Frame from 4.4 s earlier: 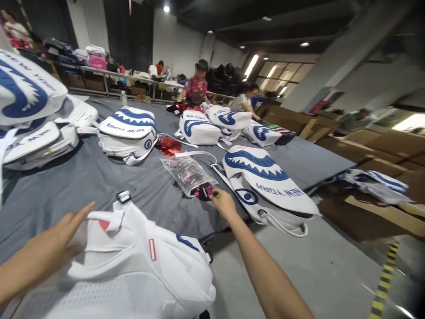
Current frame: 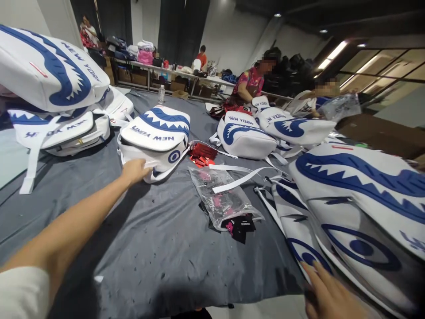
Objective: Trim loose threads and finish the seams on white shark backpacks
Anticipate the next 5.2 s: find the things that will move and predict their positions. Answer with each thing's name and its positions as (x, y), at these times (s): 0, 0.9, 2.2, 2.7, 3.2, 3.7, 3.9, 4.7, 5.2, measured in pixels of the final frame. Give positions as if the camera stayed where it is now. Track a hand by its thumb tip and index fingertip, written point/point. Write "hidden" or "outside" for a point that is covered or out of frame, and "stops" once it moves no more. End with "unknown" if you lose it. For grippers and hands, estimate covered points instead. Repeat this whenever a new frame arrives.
green pen-shaped thread trimming tool: hidden hidden outside outside outside outside outside (158, 310) (160, 302)
white shark backpack: (156, 142) hidden hidden outside outside outside outside outside outside
right hand: (302, 291)/(298, 258) outside/(103, 299) outside outside/(158, 316) (152, 318)/(161, 315) outside outside (136, 292)/(141, 294) (137, 286)/(141, 290)

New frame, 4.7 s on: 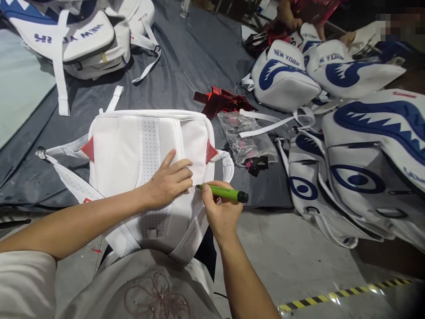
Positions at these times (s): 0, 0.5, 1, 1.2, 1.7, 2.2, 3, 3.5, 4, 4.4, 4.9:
green pen-shaped thread trimming tool: (223, 192) (225, 188) (219, 182) (220, 180) (220, 181) (214, 169) (218, 178) (220, 259) (214, 238) (203, 237) (220, 191)
white shark backpack: (151, 177) (151, 176) (150, 176) (150, 175) (151, 175) (151, 176) (151, 175) (151, 227) (178, 252) (176, 234) (181, 226)
left hand: (192, 186)/(186, 185) (191, 186)/(186, 185) (191, 185)/(184, 185) (189, 183)/(184, 185) (188, 182)/(184, 185) (187, 182)/(187, 184) (190, 182)/(188, 178) (195, 191)/(185, 191) (196, 208)/(209, 210) (186, 174)/(215, 140) (188, 176)/(213, 148)
right hand: (204, 184)/(205, 187) (204, 181)/(205, 185) (201, 179)/(202, 184) (201, 178)/(202, 185) (201, 178)/(203, 184) (196, 171)/(200, 181) (200, 176)/(202, 181) (210, 238)/(209, 242) (202, 230)/(202, 226) (191, 226)/(189, 225) (199, 190)/(215, 177)

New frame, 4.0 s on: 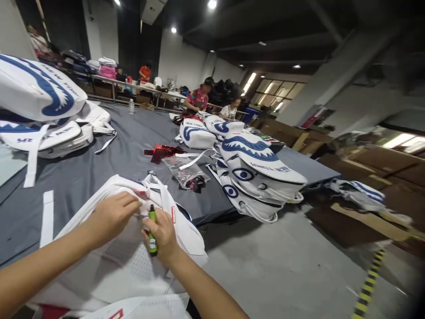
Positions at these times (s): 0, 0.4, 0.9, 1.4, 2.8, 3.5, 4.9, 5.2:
green pen-shaped thread trimming tool: (153, 231) (147, 236) (159, 204) (151, 199) (149, 209) (150, 213) (147, 213) (143, 213)
white shark backpack: (126, 248) (130, 246) (137, 243) (134, 238) (130, 233) (127, 234) (123, 240) (123, 240)
left hand: (134, 211)/(143, 210) (136, 201)/(148, 174) (138, 202)/(148, 179) (135, 200)/(148, 180) (138, 196)/(146, 178) (137, 192)/(146, 178) (133, 193)/(143, 178) (134, 193)/(143, 178)
right hand: (145, 230)/(141, 224) (138, 231)/(136, 230) (146, 209)/(153, 196) (145, 207)/(149, 193) (147, 212)/(140, 210) (148, 214)/(140, 212) (141, 215)/(137, 210) (140, 215)/(136, 209)

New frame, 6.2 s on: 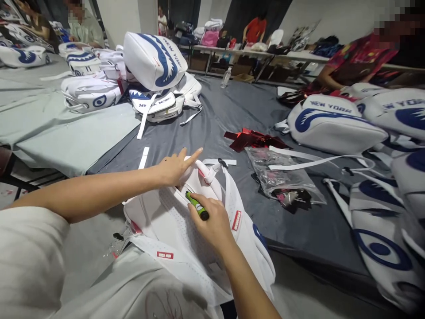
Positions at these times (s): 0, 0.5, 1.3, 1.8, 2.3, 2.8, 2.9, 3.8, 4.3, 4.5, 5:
green pen-shaped thread trimming tool: (197, 206) (201, 199) (198, 191) (196, 188) (197, 190) (193, 187) (194, 188) (272, 200) (308, 205) (310, 218) (304, 199)
white shark backpack: (196, 230) (200, 228) (195, 214) (194, 212) (191, 213) (190, 211) (190, 211) (187, 210) (197, 202) (199, 202) (200, 205)
small black and pink tag: hidden hidden (298, 199) (298, 199) (298, 199) (298, 199) (298, 199) (298, 199) (299, 196) (295, 198) (279, 191)
left hand: (179, 186)/(201, 149) (183, 176)/(195, 146) (182, 173)/(192, 149) (184, 173)/(192, 151) (183, 172)/(192, 150) (183, 173)/(192, 151) (184, 173)/(192, 151) (184, 170)/(189, 151) (182, 170)/(188, 152) (183, 170)/(189, 153) (202, 166)/(201, 146)
right hand: (190, 203)/(187, 195) (195, 200)/(193, 190) (194, 189)/(193, 184) (192, 187)/(190, 182) stops

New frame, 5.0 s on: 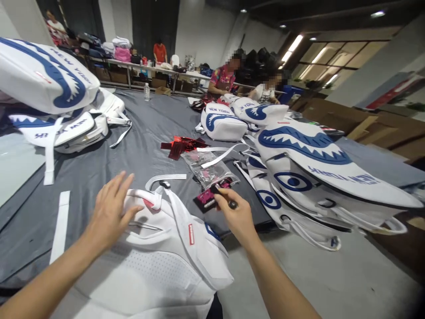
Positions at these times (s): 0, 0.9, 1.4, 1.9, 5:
green pen-shaped thread trimming tool: (227, 198) (142, 226) (121, 221) hidden hidden
white shark backpack: (149, 257) (130, 279) (136, 268) (142, 270) hidden
white shark backpack: (61, 130) (61, 130) (61, 130) (61, 130) (44, 171)
left hand: (139, 204)/(132, 179) (109, 243)/(103, 217) (108, 243)/(103, 218) (106, 239)/(101, 220) (19, 201)/(34, 190)
right hand: (215, 192)/(213, 191) (146, 228)/(142, 231) (123, 226)/(118, 225) (175, 229)/(174, 228) unknown

